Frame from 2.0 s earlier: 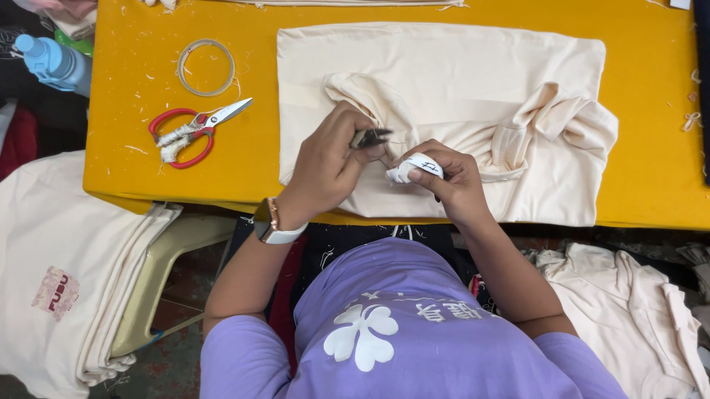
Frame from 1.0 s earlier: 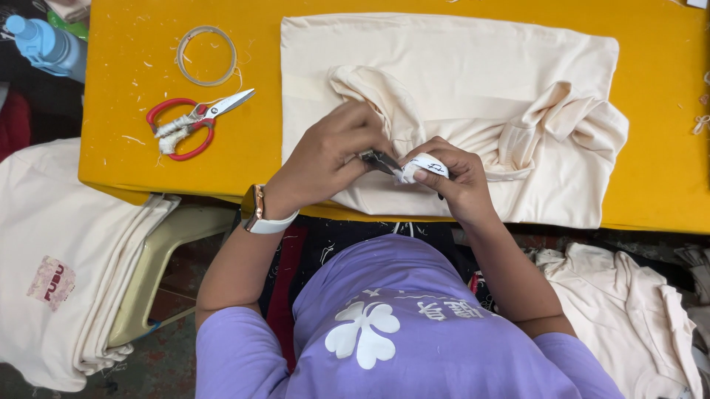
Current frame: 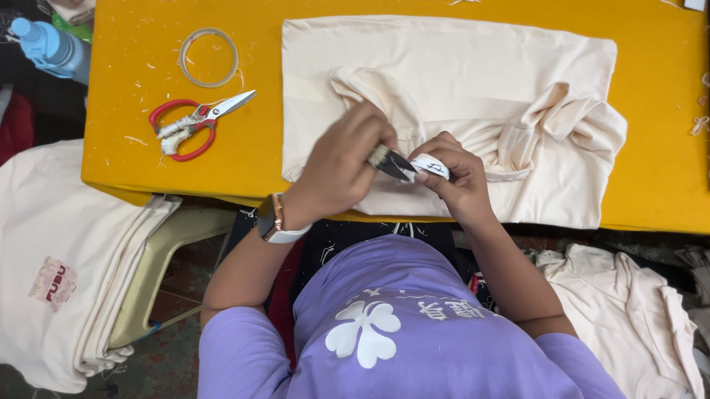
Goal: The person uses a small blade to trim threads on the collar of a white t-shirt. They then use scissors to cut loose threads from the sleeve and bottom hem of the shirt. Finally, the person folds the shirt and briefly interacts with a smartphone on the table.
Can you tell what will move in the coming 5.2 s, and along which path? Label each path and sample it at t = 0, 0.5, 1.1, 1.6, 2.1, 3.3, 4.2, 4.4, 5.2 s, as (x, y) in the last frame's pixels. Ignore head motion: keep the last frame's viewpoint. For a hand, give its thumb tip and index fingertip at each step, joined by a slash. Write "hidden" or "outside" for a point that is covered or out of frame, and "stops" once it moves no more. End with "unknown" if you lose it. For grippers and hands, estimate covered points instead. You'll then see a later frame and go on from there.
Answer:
black thread snips: (390, 163) (388, 157) (391, 156) (391, 164) (394, 162) (390, 156) (341, 120) (398, 144) (452, 172)
left hand: (366, 153)/(394, 146) (398, 168)/(390, 145) (401, 172)/(398, 144) (398, 171)/(402, 155) (402, 172)/(401, 151) (410, 162)/(416, 156) (346, 133)/(340, 110) (403, 156)/(407, 126) (450, 166)/(460, 162)
right hand: (413, 171)/(413, 175) (416, 171)/(414, 177) (422, 174)/(418, 179) (421, 174)/(418, 179) (419, 174)/(416, 178) (428, 173)/(427, 178) (484, 168)/(486, 147) (503, 157)/(496, 140) (474, 168)/(477, 164)

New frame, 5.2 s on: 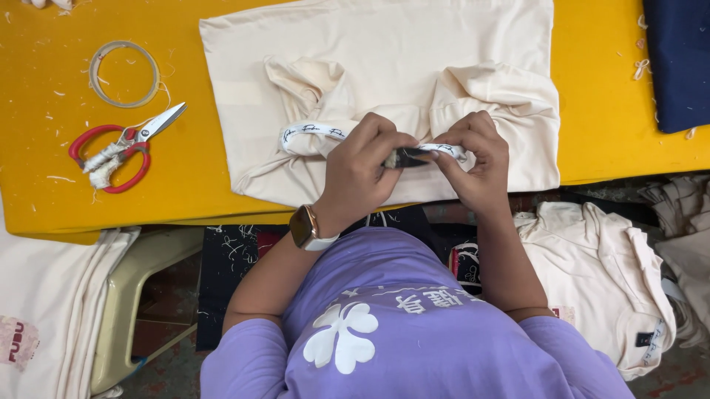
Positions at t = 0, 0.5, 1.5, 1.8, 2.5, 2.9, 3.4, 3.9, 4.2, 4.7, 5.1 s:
left hand: (401, 152)/(409, 146) (382, 150)/(408, 142) (401, 165)/(389, 149) (412, 163)/(404, 148) (379, 150)/(402, 138) (378, 141)/(403, 139) (405, 161)/(401, 143) (396, 160)/(406, 147) (401, 166)/(402, 147) (394, 164)/(393, 147) (406, 165)/(403, 143)
right hand: (427, 149)/(429, 145) (419, 160)/(428, 164) (427, 163)/(428, 164) (424, 164)/(425, 167) (416, 166)/(420, 168) (414, 167)/(418, 168) (419, 169)/(416, 169) (415, 168)/(413, 171) stops

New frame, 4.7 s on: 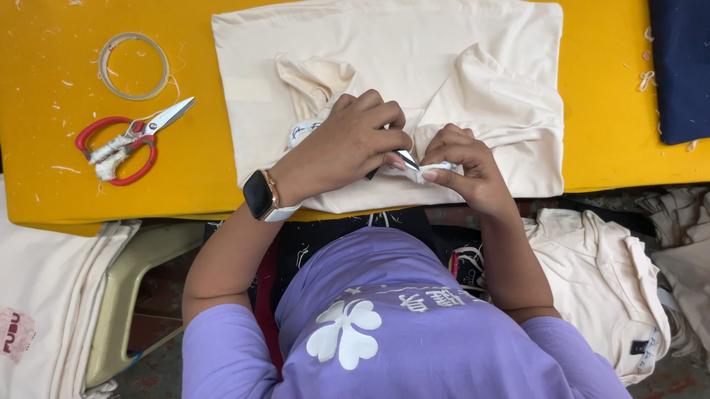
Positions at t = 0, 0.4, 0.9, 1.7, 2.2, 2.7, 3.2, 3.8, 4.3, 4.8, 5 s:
black thread snips: (403, 156) (412, 155) (422, 146) (408, 149) (409, 149) (410, 151) (412, 154) (408, 149) (405, 154) (411, 156) (412, 153)
left hand: (405, 166)/(404, 150) (417, 168)/(414, 146) (424, 158)/(418, 139) (412, 163)/(404, 141) (415, 161)/(406, 139) (415, 163)/(405, 143) (415, 168)/(409, 146) (411, 160)/(406, 140) (409, 164)/(409, 147) (414, 170)/(414, 148) (416, 165)/(412, 145)

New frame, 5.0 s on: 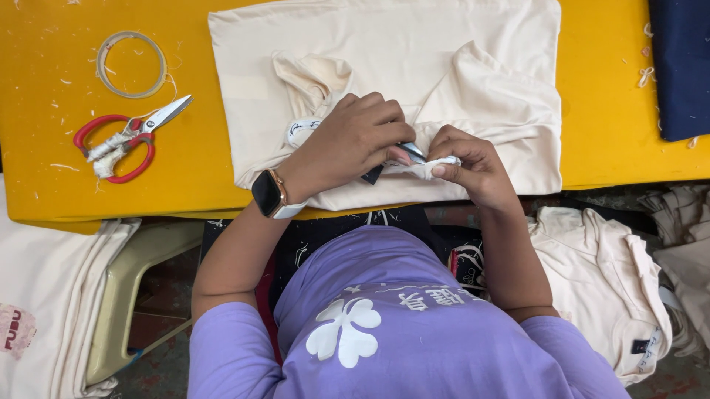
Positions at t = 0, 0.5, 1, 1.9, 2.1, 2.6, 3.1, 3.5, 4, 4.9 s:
cream FUBU t-shirt: (392, 101) (393, 100) (390, 100) (385, 107) (383, 109) (392, 106) (384, 105) (385, 101) (382, 104) (378, 111)
black thread snips: (408, 150) (412, 140) (420, 187) (292, 96) (315, 142) (323, 86) (393, 32) (462, 182) (389, 169) (297, 86)
left hand: (412, 161)/(408, 142) (416, 155)/(411, 132) (412, 194)/(429, 178) (321, 96)/(304, 105) (327, 156)/(326, 140) (328, 63)/(310, 55) (408, 56)/(391, 52) (435, 179)/(469, 152) (369, 172)/(390, 144) (325, 105)/(324, 83)
right hand: (431, 168)/(427, 167) (425, 171)/(423, 168) (452, 106)/(479, 103) (456, 162)/(454, 125) (440, 193)/(448, 157) (470, 114)/(499, 96) (390, 109)/(393, 97) (405, 135)/(400, 117) (392, 143)/(378, 121) (414, 151)/(413, 152)

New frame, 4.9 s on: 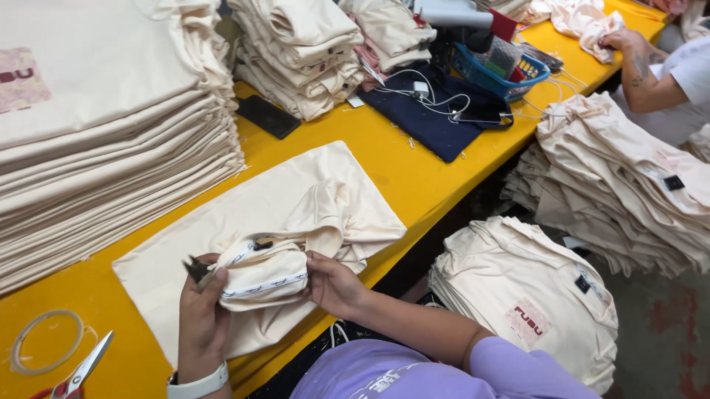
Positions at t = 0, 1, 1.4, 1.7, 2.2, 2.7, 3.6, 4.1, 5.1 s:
cream FUBU t-shirt: (264, 253) (264, 251) (262, 252) (261, 255) (266, 249) (293, 292) (316, 262) (293, 250) (275, 247)
black thread snips: (199, 272) (210, 295) (193, 273) (198, 280) (200, 311) outside (138, 270) (66, 330) (79, 305)
left hand: (224, 271)/(218, 259) (251, 306)/(239, 270) (235, 286)/(227, 254) (243, 290)/(233, 260) (235, 298)/(219, 273) (111, 380)/(60, 369) (170, 278)/(157, 260) (107, 275)/(87, 263) (259, 232)/(254, 228)
right hand: (305, 261)/(304, 262) (305, 213)/(309, 193) (299, 235)/(300, 230) (307, 270)/(292, 253) (326, 191)/(318, 191) (451, 239)/(439, 224) (417, 172)/(429, 168) (394, 168)/(412, 179) (371, 169)/(359, 164)

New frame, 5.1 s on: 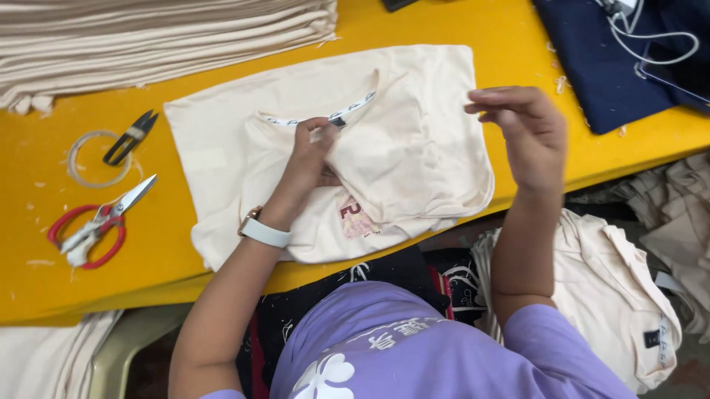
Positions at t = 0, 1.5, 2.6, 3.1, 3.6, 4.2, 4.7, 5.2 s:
cream FUBU t-shirt: (338, 155) (326, 151) (326, 155) (323, 157) (342, 157) (316, 155) (317, 147) (315, 146)
red-handled scissors: (102, 221) (102, 221) (102, 221) (102, 221) (102, 221) (107, 222) (153, 200) (322, 169)
left hand: (327, 132)/(323, 122) (293, 161)/(290, 128) (315, 177)/(333, 163) (317, 173)/(311, 155) (270, 141)/(270, 145) (104, 246)/(88, 221) (180, 215)/(155, 170) (342, 188)/(317, 157)
right hand: (505, 114)/(490, 99) (460, 155)/(452, 154) (504, 148)/(475, 190) (459, 142)/(425, 112) (450, 137)/(412, 110) (363, 149)/(389, 93) (344, 145)/(394, 87) (364, 148)/(381, 98)

